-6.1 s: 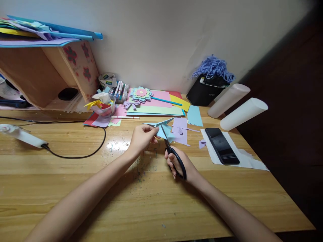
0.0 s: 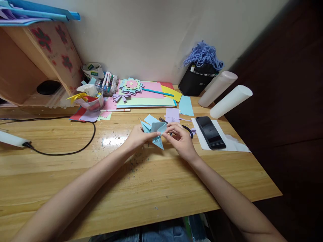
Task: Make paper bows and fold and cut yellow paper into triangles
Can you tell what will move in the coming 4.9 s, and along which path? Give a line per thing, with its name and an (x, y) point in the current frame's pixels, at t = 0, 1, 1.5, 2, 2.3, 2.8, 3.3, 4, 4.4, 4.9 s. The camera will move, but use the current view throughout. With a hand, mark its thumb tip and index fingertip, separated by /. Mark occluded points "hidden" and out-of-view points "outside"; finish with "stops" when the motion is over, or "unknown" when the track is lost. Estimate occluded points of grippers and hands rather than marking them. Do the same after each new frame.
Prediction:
left hand: (162, 134)/(155, 137) (162, 134)/(157, 136) (162, 132)/(155, 137) (162, 131)/(156, 137) (163, 132)/(158, 137) (164, 135)/(160, 134) (163, 137)/(158, 130) (161, 138)/(156, 129) (158, 137)/(156, 133) (160, 137)/(156, 134)
right hand: (164, 134)/(165, 135) (164, 133)/(167, 135) (166, 132)/(170, 131) (164, 136)/(165, 136) (163, 135)/(166, 136) (164, 135)/(169, 135) (162, 136)/(166, 133) (163, 136)/(163, 133) (164, 138)/(160, 135) (164, 141)/(160, 139)

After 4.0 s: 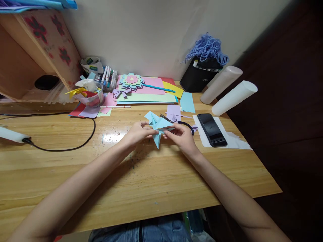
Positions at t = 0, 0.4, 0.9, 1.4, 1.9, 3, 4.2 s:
right hand: (163, 132)/(163, 130) (165, 135)/(161, 132) (165, 138)/(161, 136) (161, 137)/(162, 134) (162, 135)/(161, 134) (165, 135)/(159, 131) (164, 132)/(167, 128)

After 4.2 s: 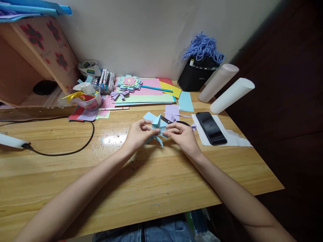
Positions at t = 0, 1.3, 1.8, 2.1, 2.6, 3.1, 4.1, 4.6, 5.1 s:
left hand: (160, 130)/(154, 125) (159, 131)/(162, 135) (160, 134)/(159, 136) stops
right hand: (162, 132)/(166, 128) (166, 136)/(160, 135) (163, 136)/(163, 134) (162, 132)/(165, 133) (165, 134)/(162, 128) (164, 135)/(162, 134) (165, 131)/(169, 132) (165, 130)/(170, 130) (167, 128)/(172, 129)

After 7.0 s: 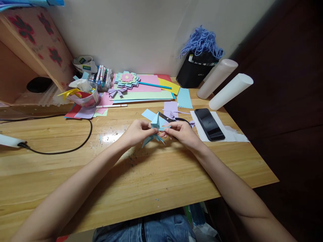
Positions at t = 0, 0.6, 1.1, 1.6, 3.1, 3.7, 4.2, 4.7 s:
light blue folded paper bow: (156, 126) (159, 117) (155, 121) (157, 122) (156, 122) (159, 121) (153, 124) (142, 114)
left hand: (159, 131)/(158, 135) (150, 119)/(152, 118) (160, 125)/(154, 132) (161, 130)/(155, 134) (162, 128)/(159, 130) (153, 128)/(151, 112) (161, 132)/(159, 137) (150, 118)/(149, 122)
right hand: (163, 130)/(161, 134) (174, 125)/(170, 123) (174, 125)/(167, 122) (172, 117)/(168, 121) (162, 130)/(168, 128) (169, 129)/(167, 129) (168, 136)/(160, 137) (175, 128)/(176, 124)

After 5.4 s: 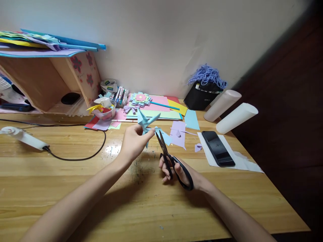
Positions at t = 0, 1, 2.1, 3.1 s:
black-handled scissors: (169, 159) (170, 159) (184, 145) (190, 143)
light blue folded paper bow: (148, 125) (154, 132) (160, 151) (164, 143)
left hand: (156, 129)/(151, 136) (162, 138)/(158, 142) (157, 151)/(162, 150) (170, 149)/(166, 151)
right hand: (178, 165)/(161, 168) (178, 170)/(167, 167) (177, 141)/(175, 148) (173, 146)/(179, 145)

